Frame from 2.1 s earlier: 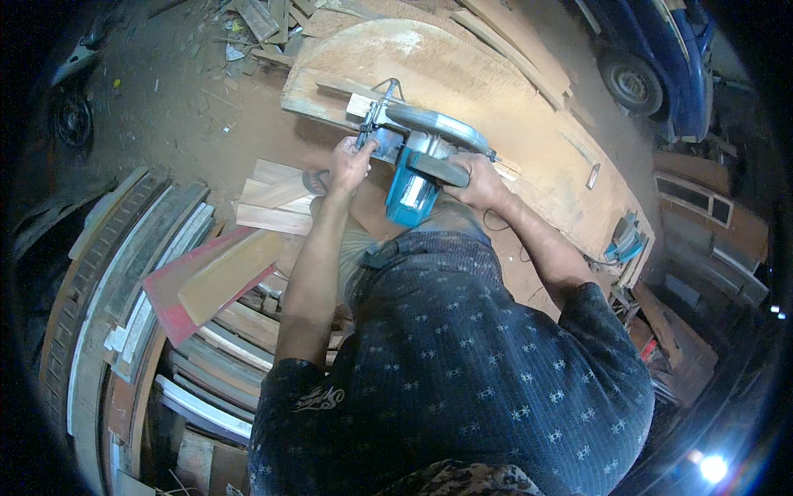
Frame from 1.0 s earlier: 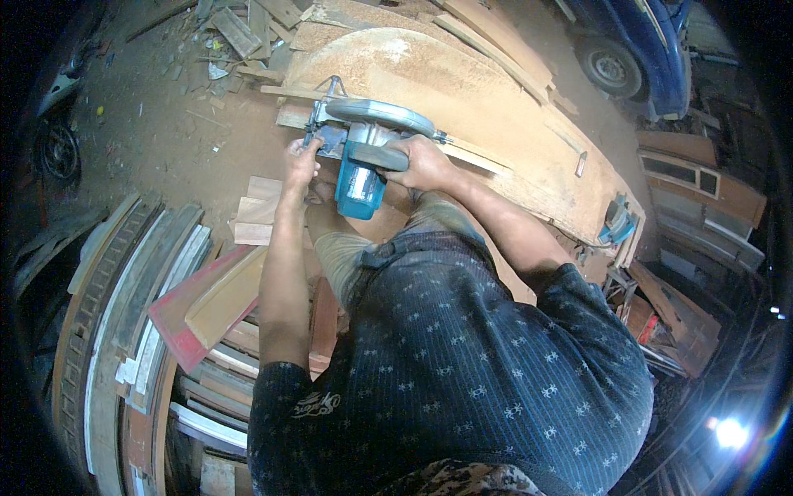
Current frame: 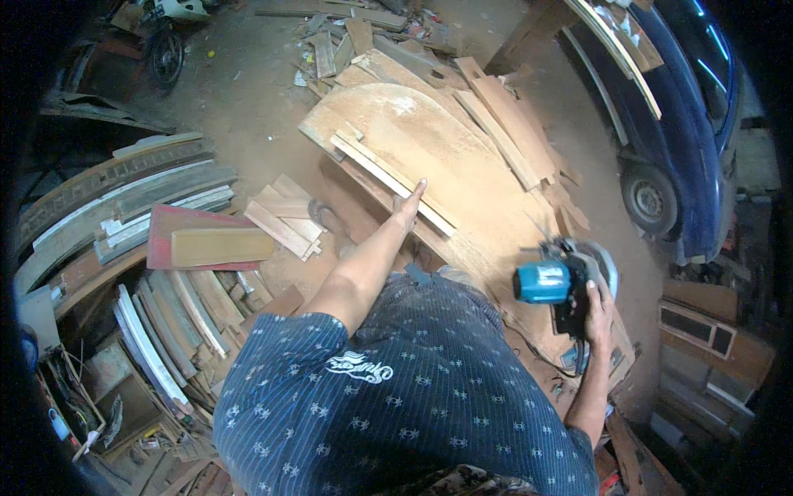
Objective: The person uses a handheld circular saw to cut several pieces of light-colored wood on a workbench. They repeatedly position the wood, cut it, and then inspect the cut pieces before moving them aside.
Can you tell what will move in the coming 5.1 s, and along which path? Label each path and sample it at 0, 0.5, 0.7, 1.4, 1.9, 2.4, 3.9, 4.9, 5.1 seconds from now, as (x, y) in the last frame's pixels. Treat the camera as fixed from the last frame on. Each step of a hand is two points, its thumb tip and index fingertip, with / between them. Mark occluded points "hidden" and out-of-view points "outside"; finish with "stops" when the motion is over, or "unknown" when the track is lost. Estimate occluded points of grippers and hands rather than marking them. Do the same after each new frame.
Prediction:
teal and silver circular saw: (567, 285) (584, 327) (577, 306) stops
light wooden plank with a dark knot: (390, 186) (395, 195) (412, 202) (463, 198) (455, 176) (488, 184) (326, 452) (340, 373) (342, 366)
plain light wooden plank: (399, 182) (388, 188) (396, 195) (455, 196) (469, 169) (502, 124) stops
left hand: (423, 186)/(403, 197) (403, 183)/(396, 186) (411, 191)/(411, 196) (419, 191)/(419, 193) (400, 223)/(392, 194) (449, 209)/(433, 180) (303, 377)/(313, 357) (338, 355)/(348, 342) (342, 370)/(340, 361)
right hand: (584, 286)/(585, 271) (542, 306)/(545, 308) (533, 302)/(537, 305) (500, 209)/(471, 214) (523, 212)/(496, 209) (495, 187)/(492, 135) (337, 398)/(334, 395) (390, 360)/(384, 330) (457, 224)/(470, 199)

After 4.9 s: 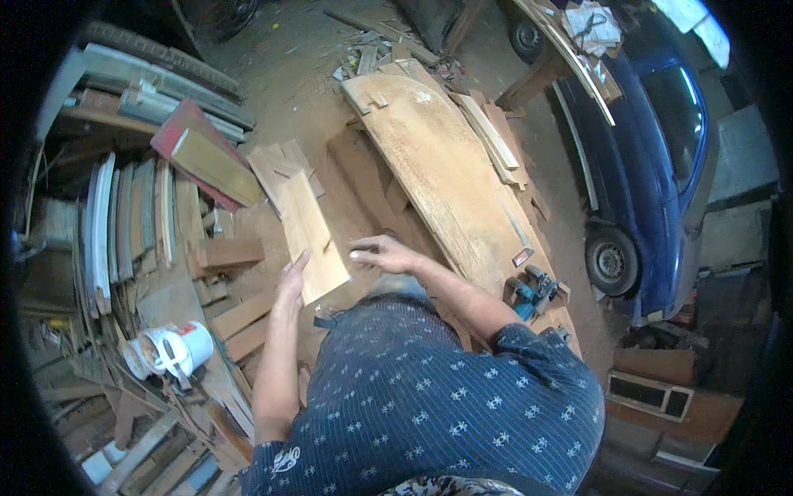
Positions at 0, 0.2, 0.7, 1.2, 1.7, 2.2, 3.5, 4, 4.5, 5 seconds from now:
light wooden plank with a dark knot: (310, 236) (298, 258) (286, 285) (325, 247) (360, 225) (442, 190) hidden hidden hidden hidden
plain light wooden plank: (491, 130) (491, 130) (491, 134) (449, 105) (347, 191) (439, 145) hidden hidden hidden hidden
left hand: (303, 251)/(315, 251) (299, 273)/(297, 272) (287, 287)/(294, 295) (328, 252)/(327, 266) (343, 216)/(339, 226) (424, 158)/(425, 164) (312, 323)/(311, 322) (298, 364)/(298, 364) (247, 334)/(231, 336) (255, 319)/(244, 322)
right hand: (358, 256)/(359, 235) (443, 180)/(456, 172) (494, 170)/(503, 159) (458, 143)/(450, 141) (367, 194)/(365, 203) (451, 150)/(438, 158) (570, 78)/(547, 44) (275, 470)/(183, 440) (313, 287)/(321, 283) (328, 338)/(331, 335)

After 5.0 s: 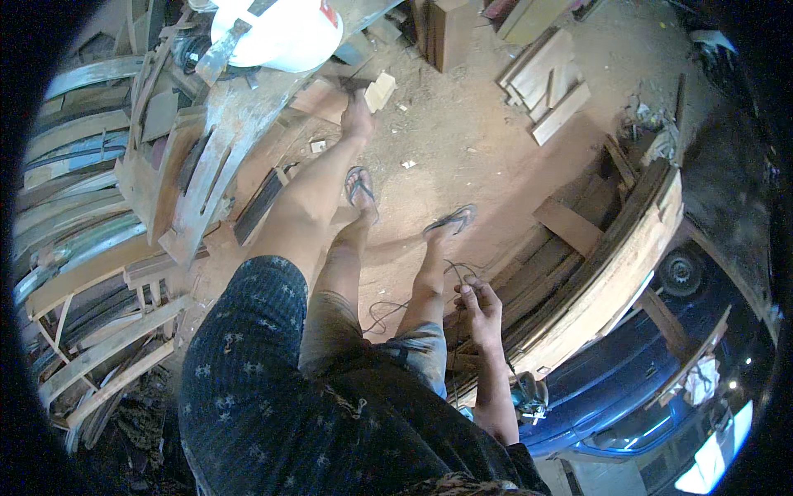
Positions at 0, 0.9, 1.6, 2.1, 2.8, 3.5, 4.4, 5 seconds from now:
teal and silver circular saw: (528, 397) (528, 397) (528, 397) (528, 397) (528, 400) (528, 403) (592, 425) (601, 384)
thick wooden board with a blue-gray side: (378, 92) (583, 299) (584, 281) (606, 272) (629, 241) stops
left hand: (383, 110)/(366, 92) (501, 317)/(532, 295) (581, 247)/(582, 217) (652, 207)/(659, 193) (592, 178)/(588, 163) (548, 218)/(538, 221) (597, 380)/(583, 370) (597, 342)/(589, 325)
right hand: (465, 288)/(464, 281) (563, 346)/(575, 336) (562, 319)/(570, 319) (602, 307)/(604, 304) (631, 276)/(632, 273) (520, 368)/(517, 368) (578, 432)/(575, 423) (578, 389)/(584, 378)

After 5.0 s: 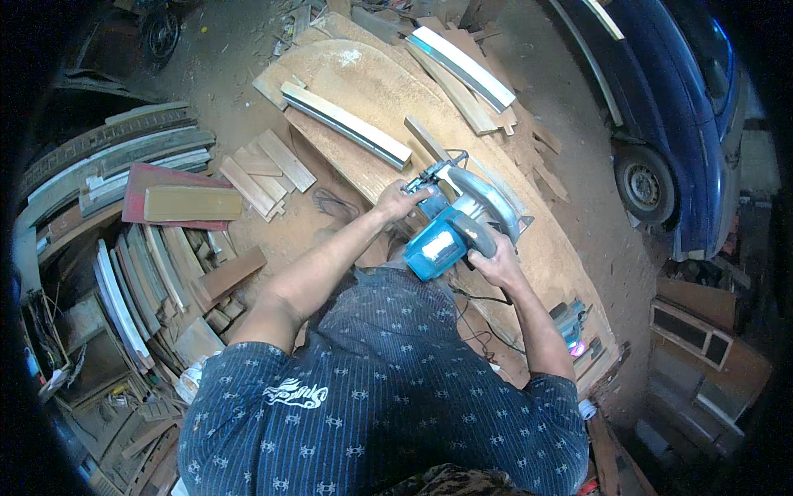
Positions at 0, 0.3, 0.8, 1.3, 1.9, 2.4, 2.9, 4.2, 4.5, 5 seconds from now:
teal and silver circular saw: (461, 221) (443, 204) (423, 188) (411, 180) (393, 170) (381, 162) (365, 155) (326, 134) (315, 129) (303, 120)
left hand: (433, 192)/(417, 197) (412, 188)/(407, 186) (403, 182)/(394, 183) (394, 177)/(384, 176) (379, 168)/(371, 171) (368, 163)/(362, 166) (356, 156)/(350, 158) (322, 135)/(320, 137) (314, 130)/(312, 134) (295, 123)/(294, 126)
right hand: (470, 254)/(471, 229) (450, 234)/(458, 218) (436, 218)/(446, 210) (429, 210)/(435, 200) (416, 202)/(422, 190) (402, 197)/(409, 182) (384, 188)/(391, 175) (339, 159)/(347, 149) (329, 155)/(338, 144) (301, 144)/(312, 134)

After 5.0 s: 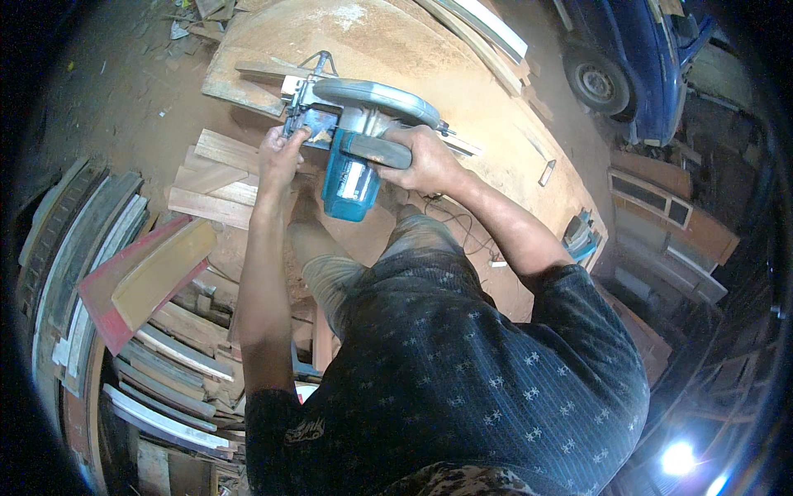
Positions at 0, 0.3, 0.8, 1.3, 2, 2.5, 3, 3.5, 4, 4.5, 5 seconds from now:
teal and silver circular saw: (359, 134) (345, 131) (321, 127) (292, 122) (421, 136) (609, 221) (568, 212) stops
thick wooden board with a blue-gray side: (456, 145) (456, 145) (456, 145) (456, 145) (456, 145) (383, 113) (552, 159) (505, 140) (366, 125) (359, 116) (359, 116)
left hand: (308, 128)/(300, 131) (295, 126)/(287, 129) (272, 123)/(266, 126) (245, 119)/(241, 123) (343, 116)/(329, 110) (443, 140)/(441, 132) (495, 153)/(508, 117) (483, 147)/(467, 77) (310, 305)/(295, 301) (310, 295)/(302, 291) (314, 257)/(292, 251)
right hand: (380, 172)/(381, 151) (364, 169)/(368, 151) (335, 162)/(344, 145) (295, 158)/(306, 140) (457, 193)/(459, 159) (608, 208)/(607, 197) (518, 212)/(517, 211) (498, 172)/(504, 138) (417, 157)/(419, 139) (449, 152)/(459, 134) (510, 211)/(509, 208)

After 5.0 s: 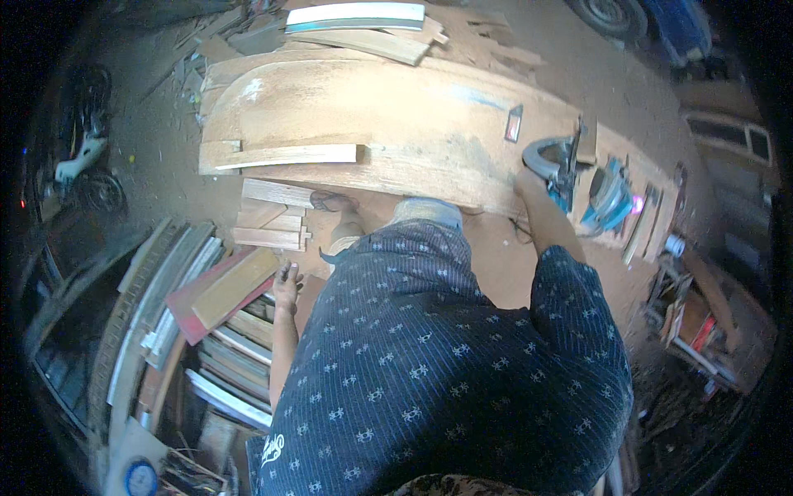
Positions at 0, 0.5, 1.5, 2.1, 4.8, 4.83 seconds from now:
teal and silver circular saw: (555, 170) (582, 180) (407, 180) (392, 175) (269, 179) (269, 179)
left hand: (295, 265)/(289, 263) (377, 182)/(369, 169) (376, 168)/(372, 177) (362, 169)/(354, 174) (255, 178)/(257, 179) (254, 178)/(255, 178)
right hand: (520, 184)/(523, 181) (576, 185)/(581, 172) (421, 211)/(422, 188) (403, 199)/(408, 184) (266, 209)/(269, 194) (266, 208)/(268, 193)

